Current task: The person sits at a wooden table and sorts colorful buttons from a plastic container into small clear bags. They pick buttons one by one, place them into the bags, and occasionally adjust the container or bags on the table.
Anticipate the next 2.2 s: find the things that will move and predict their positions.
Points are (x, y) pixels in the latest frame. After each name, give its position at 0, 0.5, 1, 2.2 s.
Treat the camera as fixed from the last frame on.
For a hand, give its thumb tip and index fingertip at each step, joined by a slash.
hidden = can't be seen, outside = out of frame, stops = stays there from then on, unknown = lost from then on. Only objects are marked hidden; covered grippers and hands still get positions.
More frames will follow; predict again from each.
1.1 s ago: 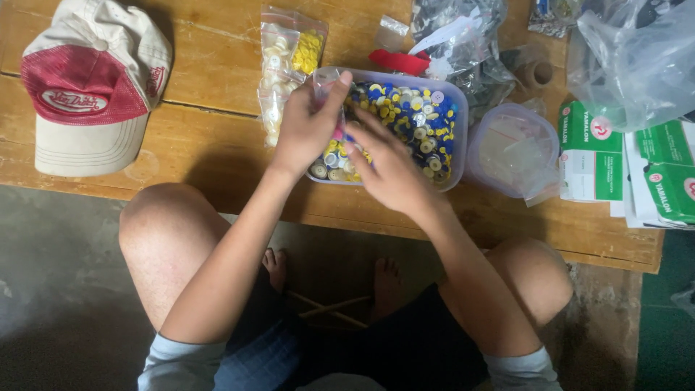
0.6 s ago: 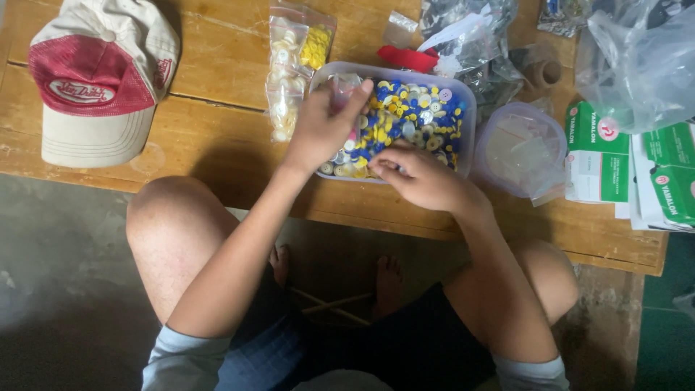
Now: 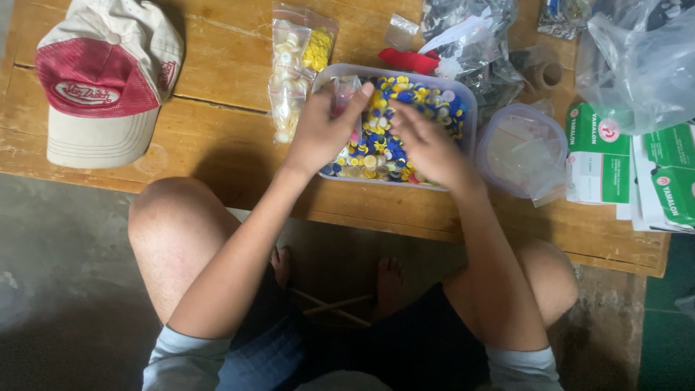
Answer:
small clear bag with pink buttons: (346, 103) (352, 104) (361, 107) (370, 113)
pink button: hidden hidden (389, 141) (395, 115)
left hand: (369, 86)/(362, 116) (379, 97)/(364, 117) (386, 117)/(360, 97) (395, 124)/(387, 115)
right hand: (400, 121)/(387, 107) (390, 162)/(381, 147) (395, 144)/(390, 140) (401, 116)/(388, 118)

